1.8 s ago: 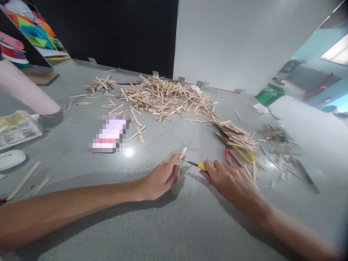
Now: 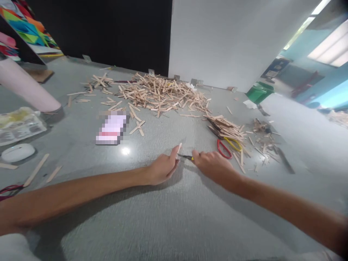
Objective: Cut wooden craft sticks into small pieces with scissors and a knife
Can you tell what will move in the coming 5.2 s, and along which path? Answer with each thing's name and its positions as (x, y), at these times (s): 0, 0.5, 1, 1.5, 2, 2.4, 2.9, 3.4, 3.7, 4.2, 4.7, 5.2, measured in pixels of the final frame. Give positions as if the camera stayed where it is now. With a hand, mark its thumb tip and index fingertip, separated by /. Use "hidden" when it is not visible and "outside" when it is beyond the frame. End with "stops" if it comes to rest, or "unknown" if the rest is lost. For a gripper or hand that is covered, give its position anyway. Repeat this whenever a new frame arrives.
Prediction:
yellow and black utility knife: (193, 159) (201, 160) (199, 158) (195, 157) (196, 153) (198, 152) (196, 159) (201, 158) (200, 156) (200, 156) (200, 157) (199, 162)
wooden craft stick: (178, 150) (182, 156) (180, 150) (179, 151) (178, 149) (179, 150) (180, 149) (185, 158) (183, 154) (183, 152) (181, 149) (181, 156)
left hand: (180, 161)/(181, 147) (181, 165)/(186, 152) (180, 161)/(184, 148) (178, 162)/(182, 149) (178, 161)/(184, 147) (178, 161)/(184, 149) (179, 160)/(184, 149) (182, 168)/(189, 162) (181, 165)/(188, 157) (180, 161)/(188, 151) (180, 158)/(185, 153) (179, 164)/(185, 157)
right hand: (199, 157)/(199, 161) (195, 162)/(200, 165) (198, 159)/(201, 161) (202, 153)/(202, 158) (189, 157)/(199, 162) (190, 156)/(202, 163) (205, 158)/(203, 162) (195, 163)/(206, 169) (193, 164)/(207, 167) (191, 161)/(205, 167) (195, 160)/(202, 162) (196, 163)/(202, 166)

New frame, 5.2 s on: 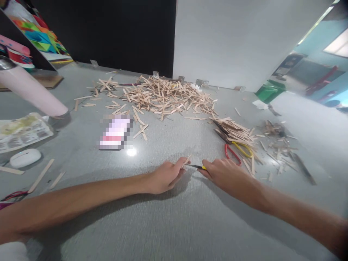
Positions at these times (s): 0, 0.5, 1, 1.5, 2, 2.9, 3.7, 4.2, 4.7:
wooden craft stick: (186, 162) (187, 162) (187, 157) (189, 154) (190, 155) (191, 157) (192, 165) (192, 161) (192, 162)
left hand: (183, 171)/(190, 163) (186, 174)/(192, 169) (186, 166)/(188, 168) (189, 163)/(190, 168) (187, 161)/(185, 175) (187, 163)/(186, 175) (189, 172)/(182, 182) stops
right hand: (203, 170)/(209, 173) (196, 171)/(213, 179) (194, 169)/(212, 177) (199, 164)/(211, 172) (197, 167)/(210, 175) (202, 166)/(208, 173) (202, 174)/(214, 184) (198, 172)/(213, 180) (199, 171)/(208, 177)

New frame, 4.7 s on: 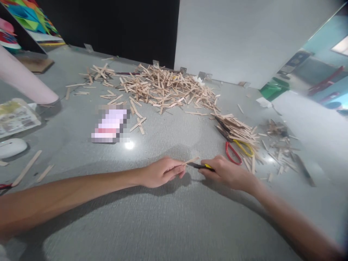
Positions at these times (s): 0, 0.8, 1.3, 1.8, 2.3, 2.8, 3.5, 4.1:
yellow and black utility knife: (208, 167) (208, 170) (207, 168) (203, 169) (201, 169) (200, 167) (199, 167) (210, 160)
left hand: (186, 168)/(179, 180) (187, 165)/(180, 178) (186, 163)/(180, 177) (187, 164)/(180, 177) (187, 164)/(181, 177) (186, 161)/(180, 175) (187, 162)/(182, 175) (185, 160)/(186, 169)
right hand: (198, 169)/(207, 177) (196, 169)/(214, 180) (196, 168)/(212, 180) (191, 168)/(203, 179) (191, 169)/(196, 179) (193, 167)/(195, 173) (192, 167)/(194, 173) (199, 157)/(205, 169)

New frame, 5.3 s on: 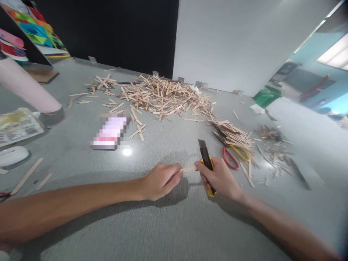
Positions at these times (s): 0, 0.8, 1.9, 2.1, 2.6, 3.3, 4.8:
wooden craft stick: (188, 170) (186, 168) (189, 163) (187, 158) (188, 161) (188, 166) (183, 163)
left hand: (182, 173)/(176, 181) (178, 166)/(178, 174) (182, 167)/(182, 176) (180, 162)/(180, 172) (180, 164)/(178, 175) (181, 169)/(177, 179) (182, 163)/(178, 162)
right hand: (192, 162)/(205, 177) (195, 162)/(207, 175) (198, 160)/(201, 165) (204, 171)/(208, 175) (215, 167)/(213, 173) (215, 170)/(208, 173) (192, 170)/(196, 174)

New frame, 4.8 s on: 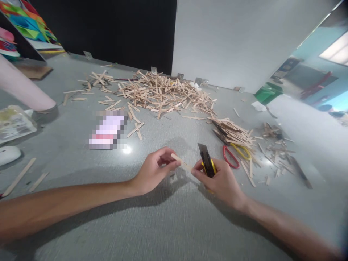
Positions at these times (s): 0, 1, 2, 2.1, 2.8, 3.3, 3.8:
yellow and black utility knife: (208, 166) (210, 188) (200, 187) (200, 186) (203, 187) (210, 180) (209, 181)
wooden craft stick: (182, 163) (182, 159) (181, 161) (181, 161) (178, 158) (190, 172) (185, 170)
left hand: (182, 163)/(177, 162) (185, 177)/(184, 162) (177, 176)/(184, 165) (178, 176)/(184, 166) (182, 168)/(180, 160) (174, 172)/(184, 172) (183, 162)/(180, 177)
right hand: (192, 170)/(195, 174) (201, 190)/(204, 199) (197, 185)/(195, 189) (195, 187)/(195, 192) (188, 180)/(192, 191) (197, 167)/(194, 182) (190, 179)/(201, 190)

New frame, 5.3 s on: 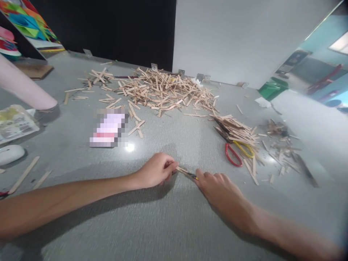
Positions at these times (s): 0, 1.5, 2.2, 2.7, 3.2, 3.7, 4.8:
right hand: (207, 181)/(200, 181) (207, 184)/(201, 185) (202, 183)/(201, 182) (202, 182)/(200, 181) (206, 181)/(201, 181) (206, 175)/(203, 179) (198, 176)/(203, 175)

